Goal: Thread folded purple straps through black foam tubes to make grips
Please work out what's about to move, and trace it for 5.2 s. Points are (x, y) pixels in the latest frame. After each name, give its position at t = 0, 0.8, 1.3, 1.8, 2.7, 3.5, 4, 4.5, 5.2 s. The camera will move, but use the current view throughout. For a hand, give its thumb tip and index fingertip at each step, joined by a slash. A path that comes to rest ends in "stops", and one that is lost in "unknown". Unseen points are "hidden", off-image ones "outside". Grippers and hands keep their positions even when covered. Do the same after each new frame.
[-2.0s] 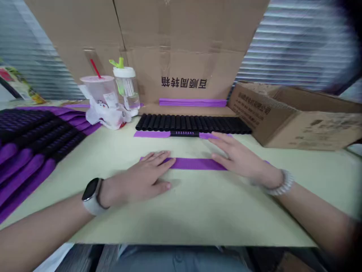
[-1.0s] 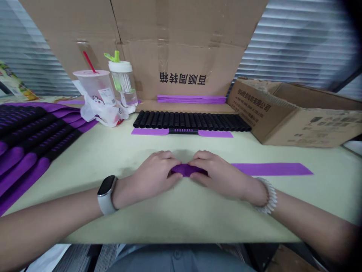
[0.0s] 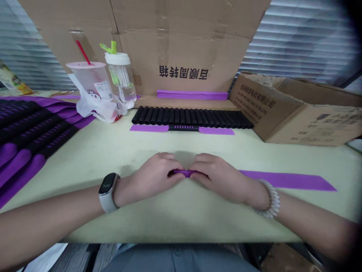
long purple strap: (248, 175) (260, 172) (247, 169) (238, 164) (240, 166) (244, 172) (191, 162) (159, 157) (152, 152)
left hand: (185, 174)/(182, 175) (175, 162)/(181, 162) (180, 174)/(184, 174) (181, 171)/(181, 171) (181, 172)/(182, 171) (180, 174)/(181, 176) (127, 161)/(134, 159) unknown
right hand: (191, 174)/(190, 177) (201, 160)/(199, 164) (194, 176)/(191, 180) (193, 172)/(188, 172) (192, 173)/(187, 171) (192, 173)/(188, 178) (202, 167)/(194, 169) (208, 161)/(201, 162) (203, 164)/(202, 166)

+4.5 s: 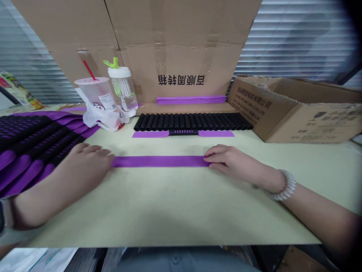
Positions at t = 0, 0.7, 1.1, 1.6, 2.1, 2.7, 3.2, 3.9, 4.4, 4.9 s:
long purple strap: (161, 161) (154, 157) (153, 158) (155, 154) (127, 165) (145, 163) (144, 164) (144, 164) (136, 166) (141, 158)
right hand: (209, 164)/(202, 165) (204, 166)/(203, 168) (208, 160)/(205, 164) (210, 159)/(207, 161) (205, 167)/(200, 170) (206, 169)/(201, 170) (205, 169)/(200, 170) (204, 168)/(199, 170) (204, 168)/(202, 173) (210, 159)/(204, 160)

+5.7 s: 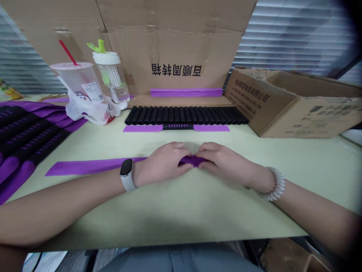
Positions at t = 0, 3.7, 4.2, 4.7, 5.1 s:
long purple strap: (118, 164) hidden hidden (211, 171) (213, 165)

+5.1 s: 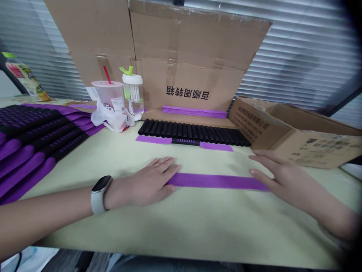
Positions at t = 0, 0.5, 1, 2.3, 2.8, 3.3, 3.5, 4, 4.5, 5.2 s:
long purple strap: (218, 181) (233, 173) (232, 174) hidden hidden (224, 173) (229, 171) (230, 173) (236, 172) (235, 169)
left hand: (175, 187)/(179, 167) (183, 187)/(187, 160) (180, 199)/(182, 168) unknown
right hand: (250, 171)/(247, 159) (174, 184)/(176, 154) (177, 197)/(176, 158) (106, 208)/(91, 170) (111, 209)/(98, 171) (153, 188)/(148, 162) (183, 175)/(176, 155) (194, 173)/(185, 158) (191, 175)/(182, 159) (193, 174)/(189, 175)

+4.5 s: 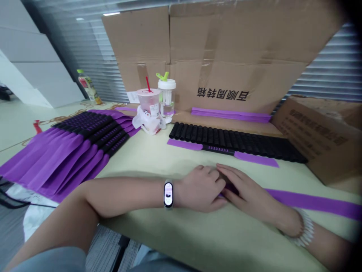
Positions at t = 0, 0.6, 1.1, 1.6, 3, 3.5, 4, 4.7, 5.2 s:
long purple strap: (288, 198) (286, 194) (287, 183) (273, 179) (247, 183) (219, 173) (195, 164) (176, 160) (168, 161)
left hand: (228, 201)/(219, 186) (212, 187)/(213, 179) (212, 175)/(213, 174) (212, 174)/(214, 174) (190, 153)/(196, 154) unknown
right hand: (224, 187)/(215, 168) (227, 187)/(222, 186) (222, 176)/(218, 179) (218, 174)/(214, 176) (232, 159)/(228, 158) (253, 150)/(247, 148) (256, 152)/(250, 149) (240, 179)/(238, 181) (235, 177)/(232, 180)

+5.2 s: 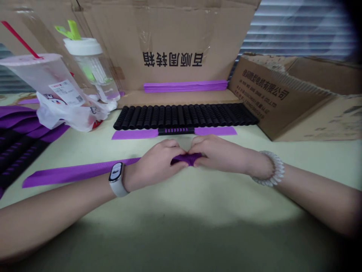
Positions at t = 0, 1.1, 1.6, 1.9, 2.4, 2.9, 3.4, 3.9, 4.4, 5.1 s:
long purple strap: (110, 167) (110, 168) (108, 168) (179, 159) (191, 159) (187, 159) (204, 165) (246, 162) (245, 161) (243, 162)
left hand: (186, 161)/(188, 160) (187, 163)/(184, 165) (182, 160)/(182, 159) (180, 158)/(179, 154) (167, 162)/(166, 158) (165, 159)/(162, 160) (172, 167)/(175, 171) (173, 164)/(170, 165) (172, 165)/(171, 165) (173, 165)/(168, 167)
right hand: (195, 160)/(193, 165) (195, 159)/(192, 168) (193, 159)/(190, 162) (230, 148)/(230, 154) (219, 157)/(223, 160) (200, 157)/(201, 160) (209, 165)/(211, 163) (183, 165)/(179, 166) (184, 165)/(180, 166) (183, 165)/(183, 166)

